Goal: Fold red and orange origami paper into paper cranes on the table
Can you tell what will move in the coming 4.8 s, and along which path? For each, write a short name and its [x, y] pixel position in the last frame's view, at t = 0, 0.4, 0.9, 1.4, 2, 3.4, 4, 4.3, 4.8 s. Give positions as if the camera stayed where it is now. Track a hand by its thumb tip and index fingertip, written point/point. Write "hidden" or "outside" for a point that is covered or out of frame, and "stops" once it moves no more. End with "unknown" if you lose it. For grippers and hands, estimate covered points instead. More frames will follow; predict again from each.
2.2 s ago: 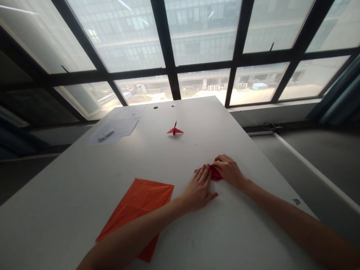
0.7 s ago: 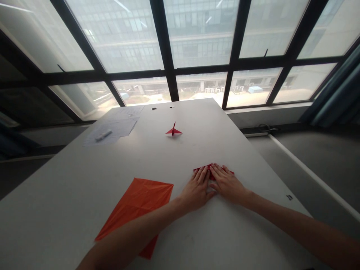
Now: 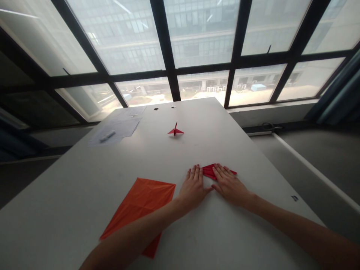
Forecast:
left hand: [213, 186]/[203, 168] [217, 190]/[208, 171] [219, 192]/[210, 171] [219, 191]/[209, 172] [219, 191]/[209, 173] [215, 188]/[211, 169] [215, 189]/[212, 169] [209, 177]/[211, 169] [207, 177]/[208, 169]
right hand: [213, 184]/[212, 168] [216, 175]/[211, 171] [216, 173]/[215, 175] [218, 173]/[216, 176] [219, 175]/[216, 176] [220, 168]/[219, 171] [215, 175]/[211, 167] [214, 172]/[211, 172] [216, 174]/[215, 172]

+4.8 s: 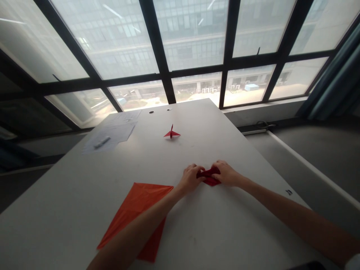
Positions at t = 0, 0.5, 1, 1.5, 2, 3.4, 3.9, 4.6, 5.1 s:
red origami paper, partly folded: [210, 175] [209, 170] [208, 167] [209, 168] [208, 169] [209, 169] [211, 168] [212, 168] [214, 175]
left hand: [204, 178]/[205, 170] [206, 170]/[207, 166] [204, 172]/[207, 166] [207, 176]/[208, 174] [202, 173]/[203, 173] [217, 196]/[208, 174] [217, 195]/[210, 174] [212, 186]/[212, 169] [213, 189]/[211, 172]
right hand: [214, 175]/[212, 172] [211, 170]/[211, 173] [214, 166]/[210, 167] [215, 175]/[209, 175] [214, 169]/[214, 171] [214, 169]/[215, 171] [213, 187]/[209, 170] [214, 169]/[210, 165] [214, 168]/[213, 170]

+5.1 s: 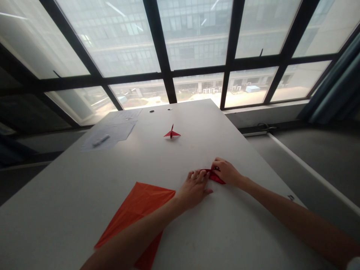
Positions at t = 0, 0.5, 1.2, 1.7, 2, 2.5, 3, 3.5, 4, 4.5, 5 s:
red origami paper, partly folded: [214, 176] [213, 178] [215, 180] [214, 178] [217, 179] [211, 175] [208, 178] [206, 181] [205, 183] [207, 182] [208, 179]
left hand: [213, 191]/[211, 173] [214, 191]/[210, 172] [214, 192]/[212, 173] [213, 191]/[210, 169] [213, 191]/[210, 168] [203, 164]/[198, 155] [201, 165]/[206, 163] [201, 165]/[205, 164] [197, 161]/[201, 161] [202, 164]/[206, 165] [195, 160]/[202, 163]
right hand: [214, 169]/[213, 171] [214, 175]/[214, 177] [215, 177]/[213, 178] [218, 177]/[213, 177] [218, 167]/[217, 169] [210, 171]/[209, 170] [205, 171]/[207, 173] [202, 175]/[204, 179] [202, 179]/[205, 183] [202, 178]/[204, 181] [203, 177]/[203, 178]

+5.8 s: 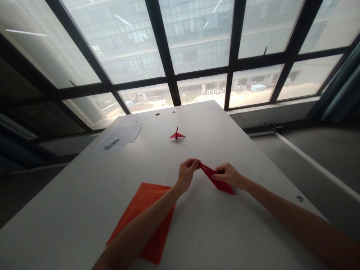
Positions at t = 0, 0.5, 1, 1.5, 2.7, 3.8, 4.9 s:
red origami paper, partly folded: [217, 179] [217, 178] [215, 179] [216, 179] [211, 162] [209, 163] [209, 166]
left hand: [199, 160]/[200, 162] [203, 164]/[204, 163] [201, 163]/[204, 164] [200, 162]/[203, 164] [207, 167]/[208, 164] stops
right hand: [212, 177]/[213, 179] [213, 176]/[214, 178] [212, 177]/[213, 181] [212, 178]/[213, 180] [210, 163]/[209, 165] stops

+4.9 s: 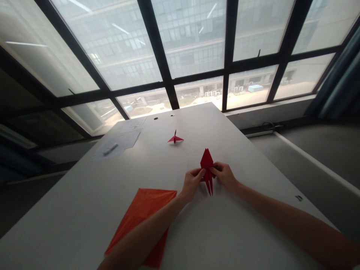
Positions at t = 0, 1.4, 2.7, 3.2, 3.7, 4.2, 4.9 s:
red origami paper, partly folded: [208, 169] [211, 162] [210, 167] [214, 166] [214, 168] [208, 168] [209, 168]
right hand: [209, 167]/[209, 168] [212, 165]/[212, 161] [209, 169]/[208, 168] [213, 165]/[213, 165] [211, 168]/[212, 168] stops

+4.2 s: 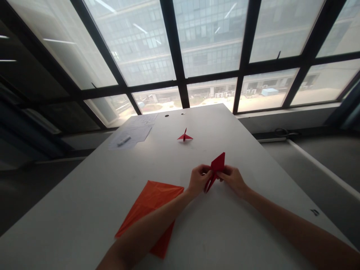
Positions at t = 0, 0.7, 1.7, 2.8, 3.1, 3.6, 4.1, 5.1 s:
left hand: [214, 170]/[213, 170] [212, 168]/[215, 167] [216, 172]/[210, 169] [210, 168]/[207, 163] [212, 168]/[214, 167] [209, 166]/[211, 169] [206, 163]/[213, 166] [214, 170]/[213, 169]
right hand: [216, 172]/[216, 171] [218, 170]/[217, 169] [218, 168]/[218, 167] [220, 167]/[220, 165] [218, 169]/[218, 168] [218, 170]/[217, 166] [219, 167]/[219, 164] [219, 167]/[218, 167]

